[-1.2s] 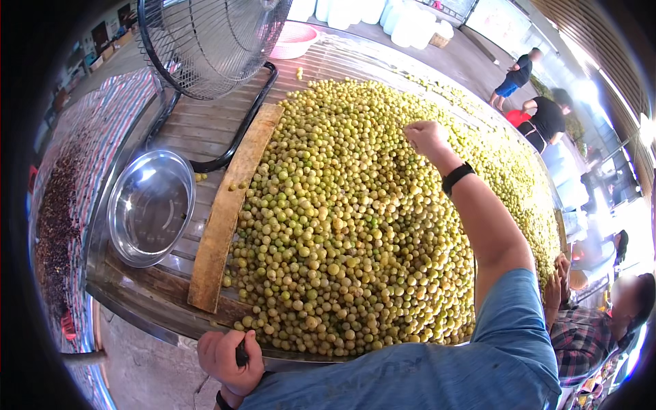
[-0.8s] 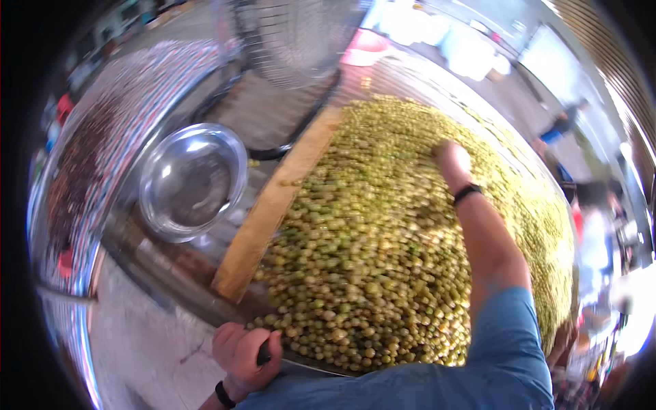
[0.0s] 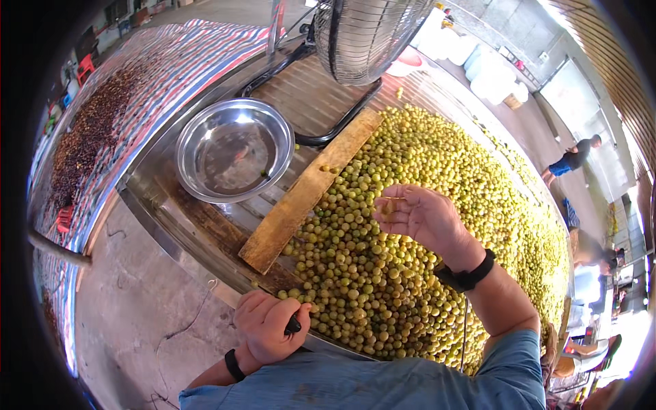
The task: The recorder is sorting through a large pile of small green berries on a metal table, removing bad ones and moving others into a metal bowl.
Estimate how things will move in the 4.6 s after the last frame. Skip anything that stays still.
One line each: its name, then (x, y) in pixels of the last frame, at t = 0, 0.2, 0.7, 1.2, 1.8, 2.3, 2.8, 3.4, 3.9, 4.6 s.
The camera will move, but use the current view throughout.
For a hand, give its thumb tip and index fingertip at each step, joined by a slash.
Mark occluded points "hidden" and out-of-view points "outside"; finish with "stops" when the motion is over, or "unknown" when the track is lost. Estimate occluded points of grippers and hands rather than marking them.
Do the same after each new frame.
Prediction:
small bunch of yellowish blemished berries: (388, 208) (385, 210) (293, 123) (244, 164) stops
small black handheld device: (292, 325) (293, 324) (301, 327) (292, 329) (277, 325) stops
left hand: (301, 305)/(297, 307) (304, 306)/(297, 307) (308, 307)/(301, 308) (305, 310)/(297, 311) (287, 308)/(283, 308) (289, 306)/(285, 307) (291, 306)/(285, 307) (289, 306)/(285, 308) (287, 305)/(284, 307) (293, 306)/(288, 308)
right hand: (403, 192)/(387, 194) (397, 211)/(382, 199) (267, 141)/(237, 123) (444, 207)/(438, 209) (483, 204)/(481, 206) (431, 191)/(429, 188) (452, 249)/(444, 243) (460, 182)/(460, 183) (482, 180)/(480, 187) (459, 187)/(460, 189)

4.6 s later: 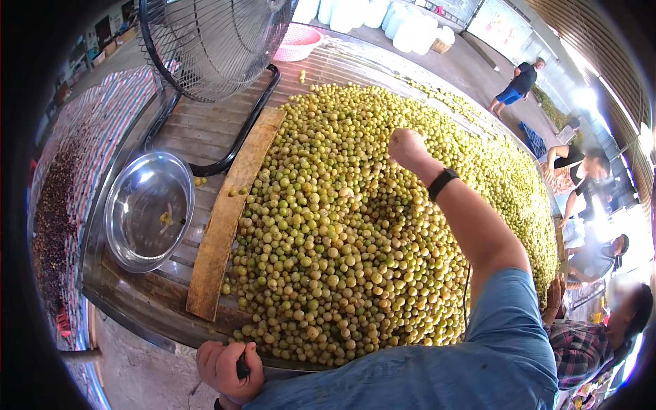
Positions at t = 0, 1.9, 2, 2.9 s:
right hand: (389, 152)/(392, 154) (412, 170)/(414, 172) (411, 171)/(414, 172) (420, 160)/(422, 165)

